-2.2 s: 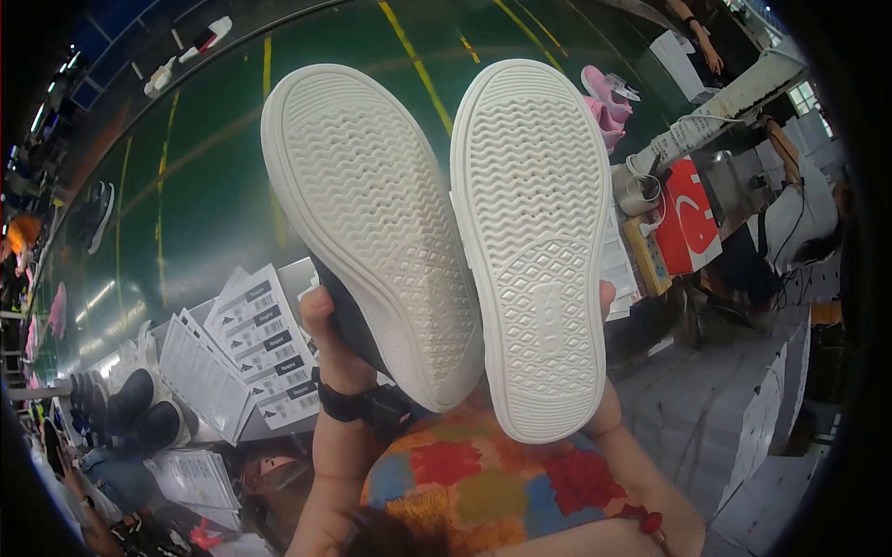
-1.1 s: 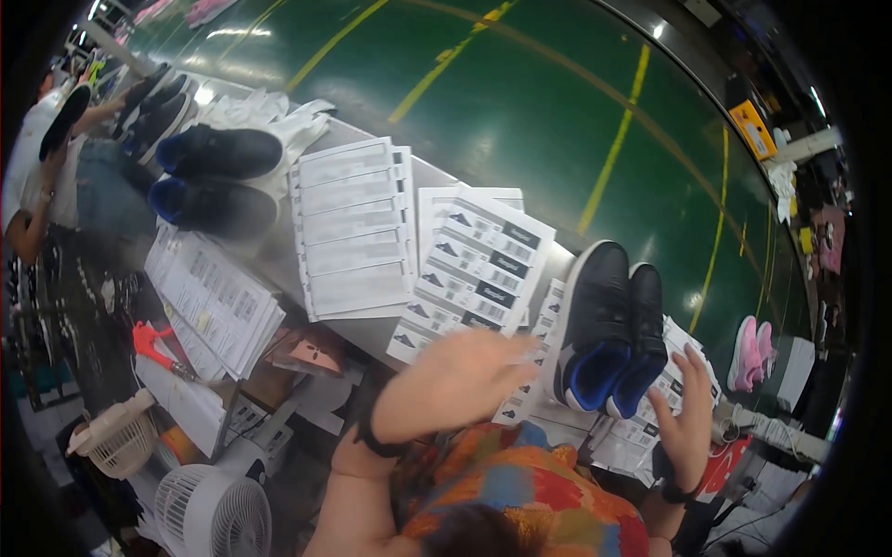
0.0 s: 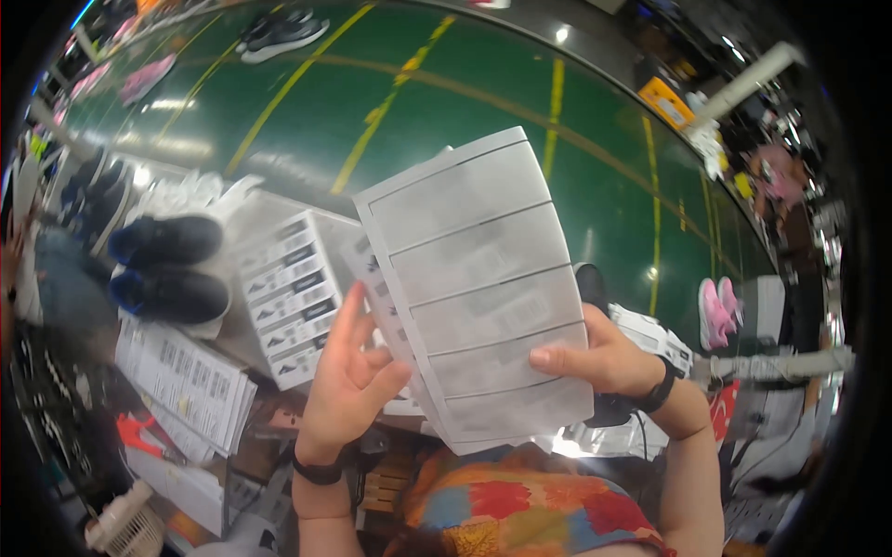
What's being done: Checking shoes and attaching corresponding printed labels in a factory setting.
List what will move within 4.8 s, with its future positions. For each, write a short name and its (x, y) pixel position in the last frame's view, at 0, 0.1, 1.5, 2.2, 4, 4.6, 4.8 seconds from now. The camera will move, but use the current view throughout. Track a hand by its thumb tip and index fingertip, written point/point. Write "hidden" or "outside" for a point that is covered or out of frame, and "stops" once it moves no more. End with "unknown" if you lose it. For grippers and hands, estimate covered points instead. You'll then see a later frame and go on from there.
black sneaker with blue lining: (591, 290) (591, 290) (591, 290) hidden (734, 410) (728, 414) (737, 412)
black sneaker with blue lining: (613, 407) (613, 407) (613, 407) hidden (720, 433) (725, 440) (725, 440)
black sneaker with blue lining: (167, 241) (167, 241) (167, 241) (167, 241) (167, 241) (167, 241) (168, 210)
black sneaker with blue lining: (170, 295) (170, 295) (170, 295) (170, 295) (170, 295) (170, 295) (174, 272)
bunch of printed label sheets, size 34: (474, 292) (555, 309) (669, 404) (632, 365) (547, 376) stops
printed shoe label strip: hidden hidden (700, 464) (659, 502) (748, 439) hidden hidden
left hand: (405, 362)/(359, 284) (490, 337)/(456, 254) (716, 441)/(715, 428) (692, 386)/(688, 362) (128, 220)/(122, 206) (125, 280)/(128, 251) (116, 255)/(116, 221)
right hand: (537, 354)/(506, 317) (629, 377)/(603, 337) (683, 486)/(696, 472) (693, 504)/(692, 506) (728, 409)/(731, 424) (743, 409)/(749, 406) (731, 404)/(735, 399)

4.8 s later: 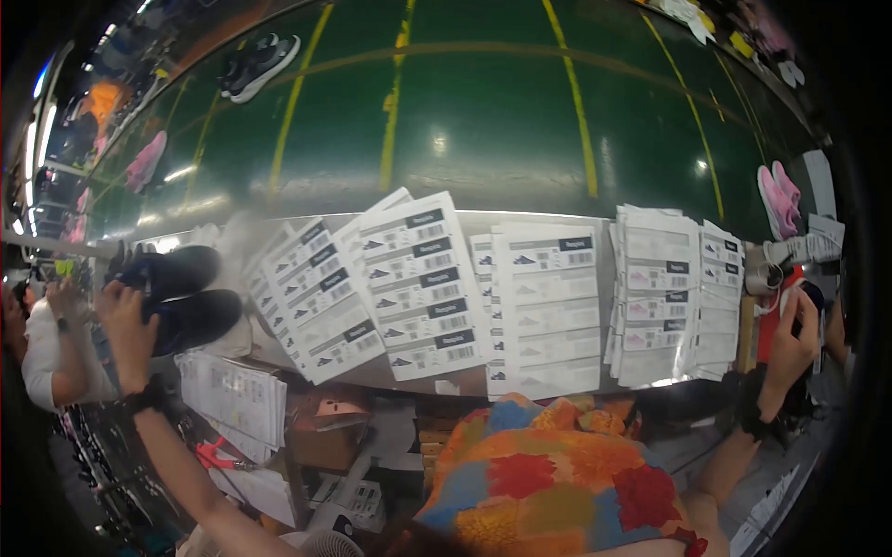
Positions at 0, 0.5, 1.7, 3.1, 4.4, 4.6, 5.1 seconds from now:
black sneaker with blue lining: (170, 274) (472, 258) (509, 302) (553, 344) (543, 315) (570, 293) (509, 302)
black sneaker with blue lining: (191, 319) (569, 277) (589, 307) (595, 358) (596, 320) (617, 312) (613, 312)
left hand: (145, 325)/(134, 300) (498, 354)/(483, 366) (535, 227)/(520, 225) (596, 303)/(603, 281) (506, 335)/(520, 260) (505, 346)/(501, 245) (534, 326)/(526, 269)
right hand: (789, 296)/(793, 288) (566, 461)/(610, 293) (581, 216)/(581, 221) (631, 314)/(630, 278) (634, 325)/(610, 270) (655, 320)/(649, 261) (634, 336)/(644, 296)

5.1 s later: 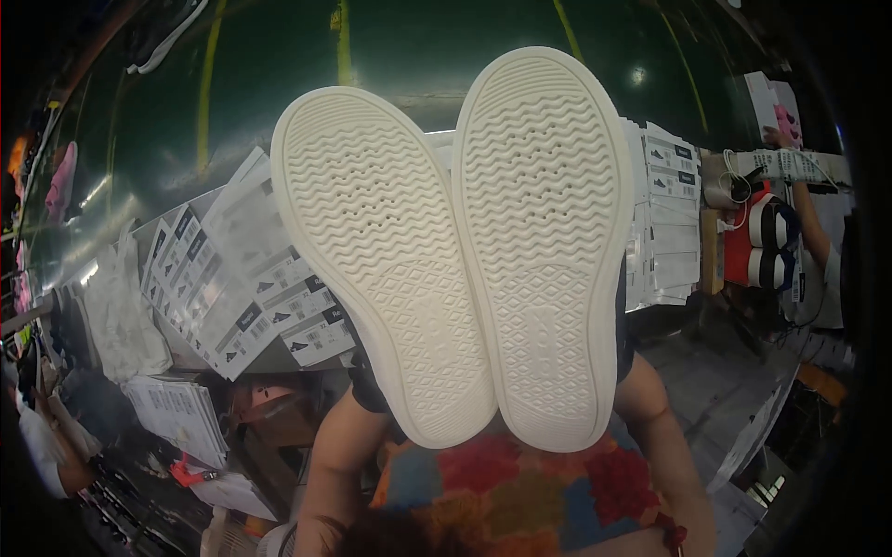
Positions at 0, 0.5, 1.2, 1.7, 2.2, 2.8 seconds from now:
black sneaker with blue lining: (383, 265) (386, 244) (377, 242) (377, 242) (377, 242) hidden
black sneaker with blue lining: (541, 248) (493, 210) (442, 220) (442, 220) (442, 220) hidden
printed label sheet, size 33: hidden (212, 229) (245, 193) (61, 138) (167, 226) (393, 205)
printed shoe label strip: hidden hidden hidden (203, 151) (327, 285) (474, 307)
left hand: (430, 284)/(407, 214) (421, 317)/(391, 255) (298, 294)/(266, 298) (238, 303)/(163, 279) (205, 256)/(234, 221) (326, 275)/(351, 264)
right hand: (571, 276)/(579, 225) (551, 259)/(544, 197) (272, 165)/(281, 150) unknown

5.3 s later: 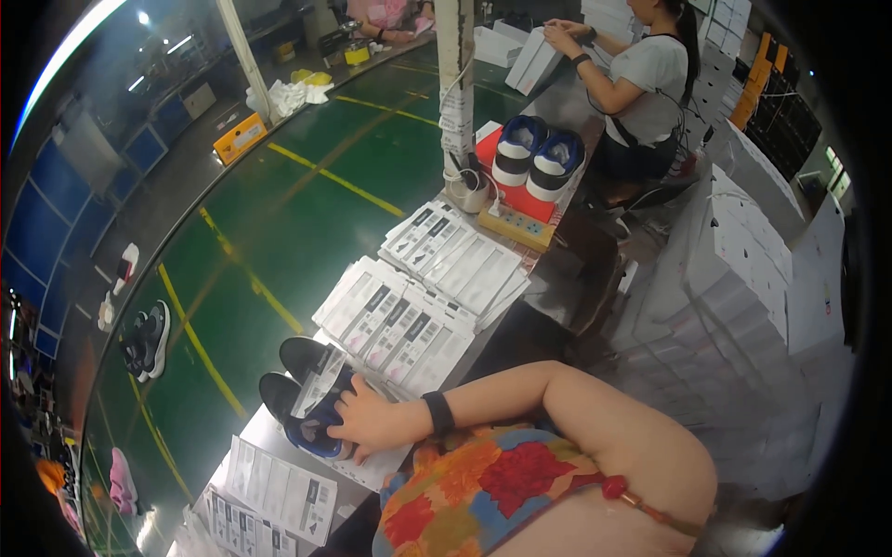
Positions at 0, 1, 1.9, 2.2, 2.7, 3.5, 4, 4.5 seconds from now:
black sneaker with blue lining: (302, 415) (435, 310) (369, 360) (370, 364) (389, 353) (415, 370) (407, 376) (404, 372)
black sneaker with blue lining: (328, 379) (470, 252) (467, 292) (466, 316) (456, 311) (490, 349) (479, 352) (476, 346)
printed shoe label strip: (319, 383) (549, 252) (552, 359) (560, 394) (461, 344) (537, 306) (514, 329) (513, 335)
left hand: outside (352, 415)/(370, 378) (376, 428)/(391, 319) (349, 391)/(387, 338) (332, 381)/(406, 328) (360, 360)/(432, 330) (380, 357)/(435, 344) (384, 361)/(426, 331)
right hand: (361, 460)/(340, 433) (526, 394)/(528, 334) (479, 393)/(471, 384) (496, 414)/(474, 414) (445, 432)/(452, 386) (540, 320)/(509, 250) (514, 365)/(492, 274) (491, 343)/(494, 262)

